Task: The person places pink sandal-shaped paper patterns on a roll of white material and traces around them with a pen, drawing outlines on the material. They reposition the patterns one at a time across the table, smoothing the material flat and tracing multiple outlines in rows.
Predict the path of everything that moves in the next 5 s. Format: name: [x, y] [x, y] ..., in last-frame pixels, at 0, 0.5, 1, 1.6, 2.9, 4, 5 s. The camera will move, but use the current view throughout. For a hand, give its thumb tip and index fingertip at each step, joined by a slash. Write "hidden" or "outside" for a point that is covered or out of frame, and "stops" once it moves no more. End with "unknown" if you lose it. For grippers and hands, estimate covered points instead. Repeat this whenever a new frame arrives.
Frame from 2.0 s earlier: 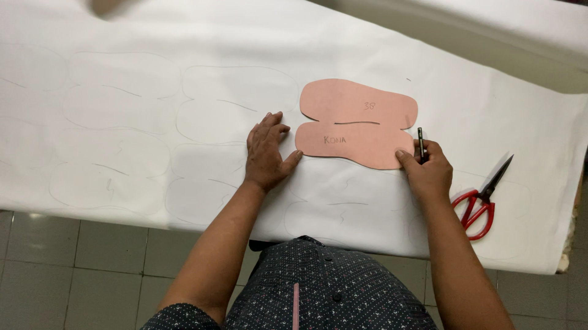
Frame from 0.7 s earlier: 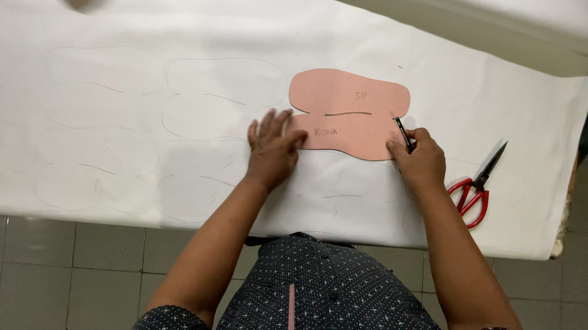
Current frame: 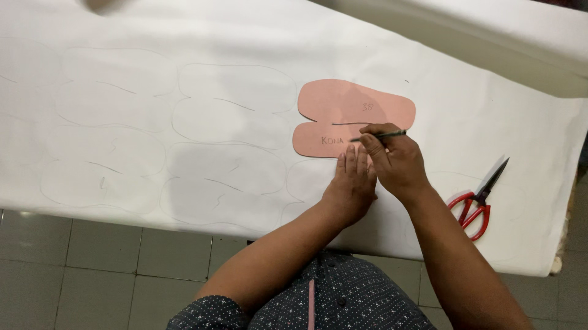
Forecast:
dark pen: [379, 136] [390, 149] [338, 154] [330, 111] [425, 133] [392, 130] [405, 123]
left hand: [374, 197]/[372, 160] [372, 188]/[374, 160] [375, 189]/[383, 167] [375, 200]/[377, 163] [370, 197]/[376, 162] [358, 165]/[366, 155] [356, 165]/[366, 154]
right hand: [372, 137]/[371, 135] [379, 148]/[379, 145] [330, 159]/[332, 156] [322, 113]/[324, 115] [414, 133]/[414, 131] [387, 128]/[383, 126] [397, 120]/[397, 125]

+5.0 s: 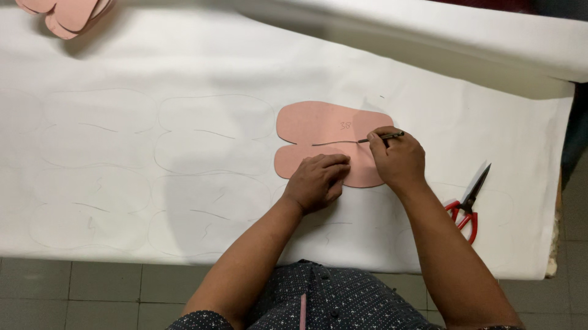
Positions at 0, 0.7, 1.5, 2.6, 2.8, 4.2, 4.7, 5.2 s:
pink sole pattern marked KONA 38: [335, 143] [333, 145] [283, 179] [172, 245] [193, 243] [214, 238] [169, 241] [86, 262]
dark pen: [381, 137] [400, 162] [343, 216] [385, 182] [379, 173] [352, 123] [255, 149] [241, 140]
left hand: [338, 182]/[346, 170] [330, 204]/[329, 177] [252, 193]/[230, 176] [149, 295]/[160, 278] [166, 294]/[180, 278] [188, 288]/[195, 273] [143, 297]/[150, 280] [59, 317]/[68, 299]
right hand: [373, 135]/[374, 139] [373, 177]/[394, 159] [324, 229]/[337, 205] [372, 165]/[352, 173] [359, 162]/[357, 159] [334, 124]/[332, 121] [237, 155]/[236, 150] [225, 143]/[225, 139]

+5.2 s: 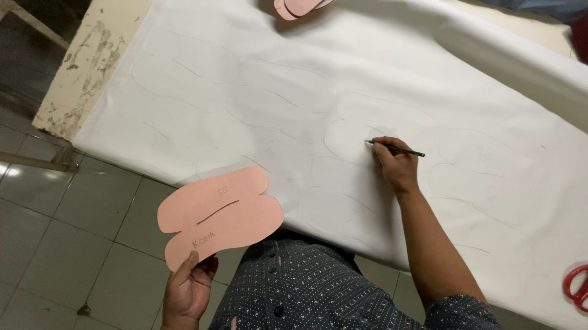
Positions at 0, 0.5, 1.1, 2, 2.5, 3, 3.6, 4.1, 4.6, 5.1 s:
pink sole pattern marked KONA 38: [220, 212] [218, 177] [222, 152] [138, 145] [153, 141] [159, 150] [158, 160] [140, 159] [88, 133] [156, 139]
dark pen: [396, 148] [422, 133] [374, 126] [311, 114] [326, 98] [256, 79] [245, 64] [210, 85] [207, 96] [249, 137]
left hand: [193, 253]/[196, 240] [185, 213]/[191, 202] [187, 178]/[194, 169] [100, 174]/[111, 166] [114, 166]/[125, 160] [120, 177]/[132, 171] [122, 188]/[133, 182] [102, 188]/[112, 181] [59, 168]/[70, 161] [111, 154]/[125, 149]
right hand: [379, 147]/[377, 144] [405, 124]/[404, 124] [351, 123]/[351, 121] [293, 109]/[294, 109] [312, 93]/[313, 93] [240, 78]/[242, 74] [227, 68]/[227, 68] [193, 88]/[193, 87] [198, 106]/[198, 118] [242, 149]/[246, 148]

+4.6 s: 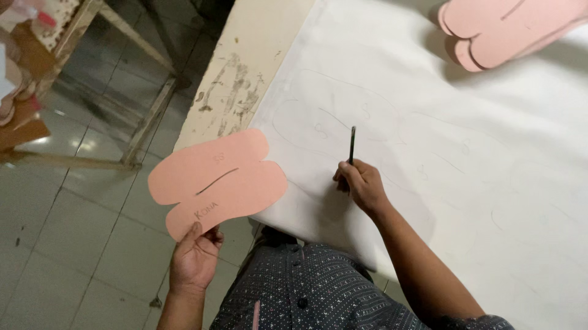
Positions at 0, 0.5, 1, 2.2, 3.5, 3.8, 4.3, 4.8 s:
pink sole pattern marked KONA 38: [217, 182] [281, 193] [336, 206] [501, 279] [525, 251] [543, 198] [426, 127] [409, 132]
dark pen: [352, 149] [399, 202] [425, 287] [520, 301] [557, 325] [532, 257] [490, 200] [512, 160]
pink sole pattern with bold Kona lettering: [505, 20] [505, 20] [505, 20] [505, 20] [489, 110] [466, 166] [409, 100] [399, 111]
grey-brown sole pattern with oval cutouts: hidden hidden hidden outside outside outside outside [544, 113]
left hand: [197, 224]/[201, 212] [239, 203]/[248, 194] [285, 200]/[295, 195] [399, 258]/[406, 245] [434, 126]/[428, 112] [423, 201]/[416, 196] [385, 164]/[385, 151] [371, 159]/[370, 146]
right hand: [342, 162]/[336, 172] [393, 216]/[389, 210] [414, 298]/[414, 289] [506, 308]/[501, 301] [543, 310]/[535, 300] [510, 260]/[502, 256] [477, 216]/[475, 211] [483, 170]/[510, 170]

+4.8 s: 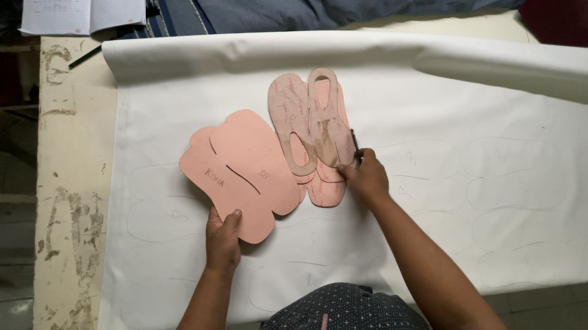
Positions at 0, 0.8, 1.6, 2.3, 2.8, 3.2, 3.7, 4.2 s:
pink sole pattern marked KONA 38: [241, 178] [240, 181] [232, 182] [194, 119] [214, 124] hidden hidden hidden
dark pen: [356, 148] [345, 134] [345, 149] [478, 250] [508, 297] outside outside outside
pink sole pattern with bold Kona lettering: [230, 160] [233, 160] [229, 161] [192, 100] [220, 106] hidden hidden hidden
grey-brown sole pattern with oval cutouts: [310, 124] [292, 112] [258, 181] [215, 120] stops
pink sole pattern marked 37: [320, 147] [320, 147] [305, 128] [419, 220] [458, 268] [545, 309] outside outside
left hand: [236, 210]/[234, 196] [228, 211]/[230, 195] [231, 209]/[231, 195] [185, 156]/[164, 148] [358, 253]/[354, 227] [377, 240]/[360, 213] [374, 241]/[355, 217] [513, 227]/[477, 208]
right hand: [338, 167]/[362, 154] [324, 153]/[337, 146] [329, 172]/[356, 151] [458, 250]/[457, 252] [491, 294]/[490, 295] [566, 327]/[563, 328] outside outside

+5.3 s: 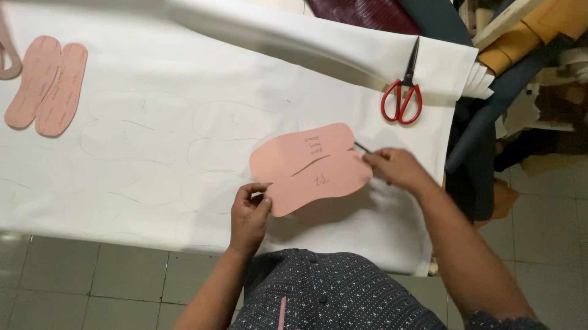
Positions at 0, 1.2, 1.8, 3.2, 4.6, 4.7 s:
dark pen: [365, 150] [410, 162] [409, 172] [406, 176] stops
pink sole pattern marked 37: [311, 167] [355, 153] [354, 151] stops
left hand: [267, 198]/[264, 187] [305, 181]/[296, 159] [301, 178]/[301, 155] stops
right hand: [368, 152]/[374, 156] [401, 164]/[415, 171] [393, 182]/[403, 175] [386, 188]/[405, 169] stops

